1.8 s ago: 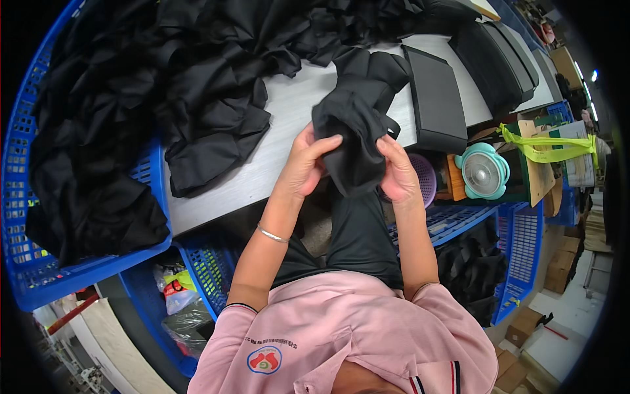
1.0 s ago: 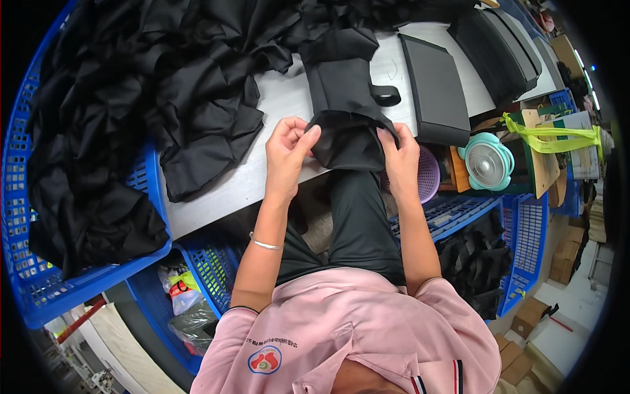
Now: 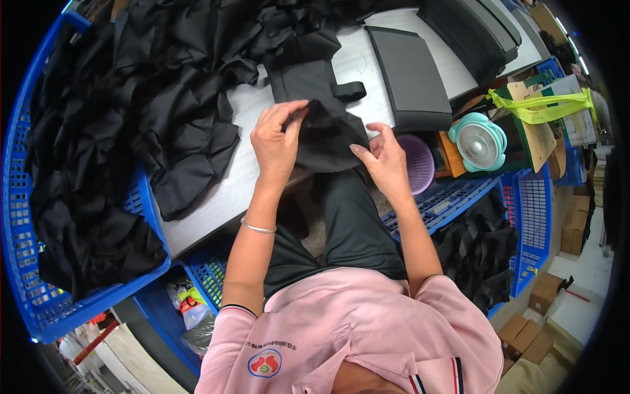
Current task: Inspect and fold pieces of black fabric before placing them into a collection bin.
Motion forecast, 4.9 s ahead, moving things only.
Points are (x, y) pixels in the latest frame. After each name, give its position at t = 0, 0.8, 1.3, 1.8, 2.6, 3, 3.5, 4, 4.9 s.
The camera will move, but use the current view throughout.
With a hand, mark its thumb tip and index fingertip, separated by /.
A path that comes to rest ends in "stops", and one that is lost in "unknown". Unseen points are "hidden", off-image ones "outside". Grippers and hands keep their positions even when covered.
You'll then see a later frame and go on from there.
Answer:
black fabric pouch with loop: (315, 103) (310, 114) (310, 114) (310, 114) (351, 158) (355, 169) (357, 177) (354, 180) (320, 137)
stiff black insert panel: (411, 75) (420, 94) (308, 218) (347, 202) (352, 224) (354, 238) (359, 240) hidden hidden
left hand: (300, 113)/(302, 105) (347, 210)/(345, 141) (314, 220)/(333, 190) (295, 169)/(291, 157) (342, 238)/(365, 219) (333, 228)/(325, 194) (328, 234)/(332, 210) (333, 239)/(340, 221) (291, 206)/(287, 187)
right hand: (359, 143)/(370, 129) (407, 165)/(410, 159) (362, 255)/(361, 248) (372, 231)/(367, 206) (355, 183)/(354, 169) (372, 177)/(362, 153) (377, 187)/(363, 163) (374, 180)/(359, 158) (327, 178)/(329, 153)

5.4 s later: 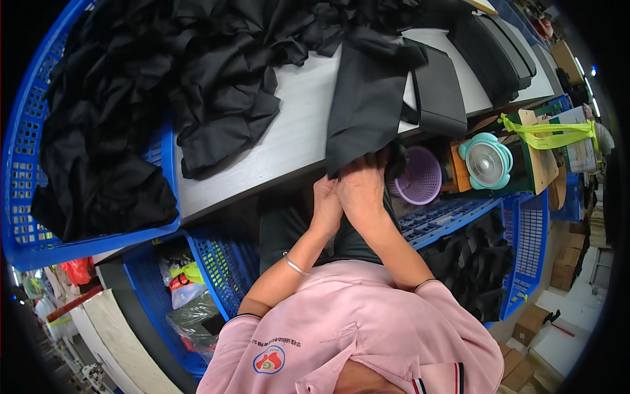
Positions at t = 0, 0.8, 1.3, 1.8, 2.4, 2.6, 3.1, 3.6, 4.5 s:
black fabric pouch with loop: (367, 103) (359, 125) (298, 155) (338, 194) (359, 191) (361, 186) (348, 182) (352, 180) (343, 140)
left hand: (343, 175)/(353, 173) (335, 192)/(332, 183) (280, 167)/(293, 159) (304, 179)/(322, 174) (337, 189)/(338, 176) (340, 186)/(339, 173) (345, 192)/(336, 177) (330, 172)/(336, 161) (341, 136)/(351, 118)
right hand: (342, 167)/(342, 152) (343, 181)/(343, 167) (360, 185)/(351, 177) (355, 186)/(349, 178) (381, 173)/(373, 170) (370, 175)/(365, 168) (405, 173)/(388, 171) (379, 183)/(374, 173) (378, 186)/(390, 155)

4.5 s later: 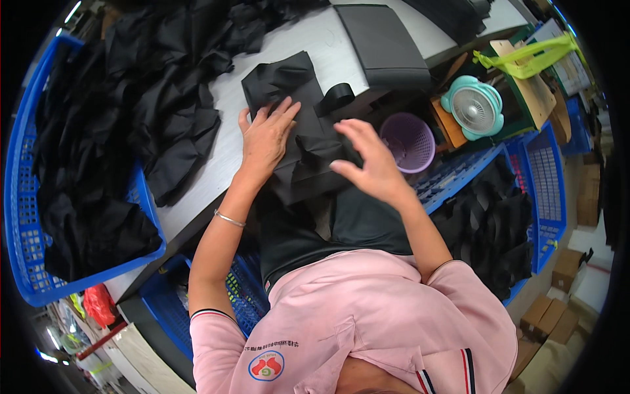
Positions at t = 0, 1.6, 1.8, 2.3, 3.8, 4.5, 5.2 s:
black fabric pouch with loop: (179, 153) (179, 153) (179, 153) (179, 153) (330, 142) (355, 180) (323, 129)
left hand: (291, 125)/(295, 104) (283, 169)/(285, 158) (251, 160)/(250, 152) (172, 193)/(165, 178) (375, 208)/(373, 205) (297, 133)/(296, 130) (284, 139)/(294, 136)
right hand: (338, 165)/(342, 129) (475, 192)/(479, 189) (360, 120)/(357, 107) (318, 111)/(311, 99) (312, 99)/(302, 92) (329, 112)/(316, 108) (303, 116)/(298, 97)

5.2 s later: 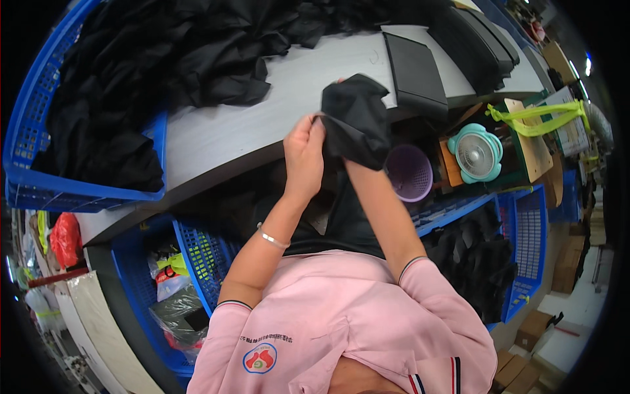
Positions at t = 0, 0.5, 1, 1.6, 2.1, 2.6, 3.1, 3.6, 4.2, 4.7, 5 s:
black fabric pouch with loop: (354, 123) (304, 142) (316, 159) (359, 199) (280, 180) (282, 187) (293, 183) (334, 201) (304, 135) (278, 87) (312, 69)
left hand: (323, 119)/(332, 119) (280, 88)/(282, 95) (301, 113)/(298, 112) (340, 198)/(363, 190) (291, 123)/(282, 97) (293, 130)/(283, 118) (313, 157)/(299, 132) (341, 202)/(335, 168) (309, 155)/(303, 124) (286, 141)/(288, 121) (303, 133)/(308, 125)
right hand: (339, 109)/(338, 93) (349, 180)/(351, 157) (343, 152)/(337, 135) (298, 165)/(298, 173) (331, 192)/(324, 194) (350, 167)/(346, 172) (364, 151)/(373, 129) (352, 156)/(359, 134) (357, 134)/(356, 132) (358, 79)/(348, 85) (379, 29)/(377, 25)

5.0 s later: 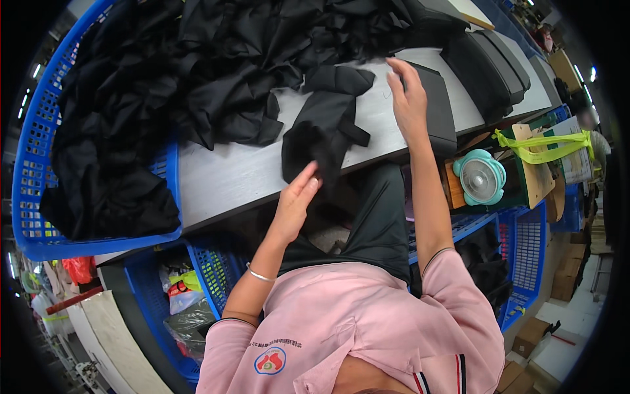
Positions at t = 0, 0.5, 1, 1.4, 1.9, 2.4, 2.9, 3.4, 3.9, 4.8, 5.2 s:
black fabric pouch with loop: (325, 126) (332, 121) (342, 117) (352, 117) (352, 117) (352, 117) (347, 114) (364, 135) (372, 145) (372, 151) (380, 138)
stiff black insert panel: (433, 106) (433, 106) (433, 106) (424, 104) (376, 169) (345, 199) (364, 205) (365, 208) (367, 211) (373, 214) hidden
left hand: (314, 180)/(317, 167) (309, 149)/(303, 140) (299, 148)/(310, 128) (321, 159)/(309, 132) (357, 202)/(365, 164) (364, 204)/(369, 191) (316, 163)/(322, 145) (360, 198)/(383, 190) (346, 225)/(342, 184) (359, 206)/(364, 178) (348, 207)/(345, 175)
right hand: (393, 71)/(391, 64) (325, 160)/(336, 156) (375, 139)/(378, 135) (406, 111)/(417, 114) (391, 215)/(394, 212) (384, 232)/(398, 211) (379, 225)/(370, 208) (360, 196)/(363, 195) (382, 164)/(377, 149) (388, 166)/(375, 156) (385, 164)/(374, 150)

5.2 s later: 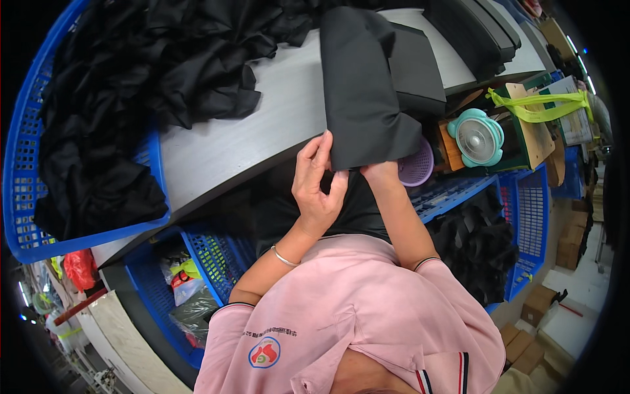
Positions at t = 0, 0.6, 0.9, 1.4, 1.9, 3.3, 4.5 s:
black fabric pouch with loop: (362, 91) (348, 93) (348, 96) (340, 108) (313, 144) (330, 174) (344, 169)
left hand: (336, 169)/(328, 133) (317, 152)/(327, 148) (335, 167)/(341, 172) (309, 171)/(317, 150) (296, 150)/(302, 142) (316, 170)/(320, 161) (312, 163)/(314, 160)
right hand: (373, 123)/(361, 110) (330, 148)/(332, 140) (325, 139)/(328, 125) (325, 164)/(329, 155) (323, 220)/(321, 217) (347, 179)/(339, 172) (372, 198)/(369, 181)

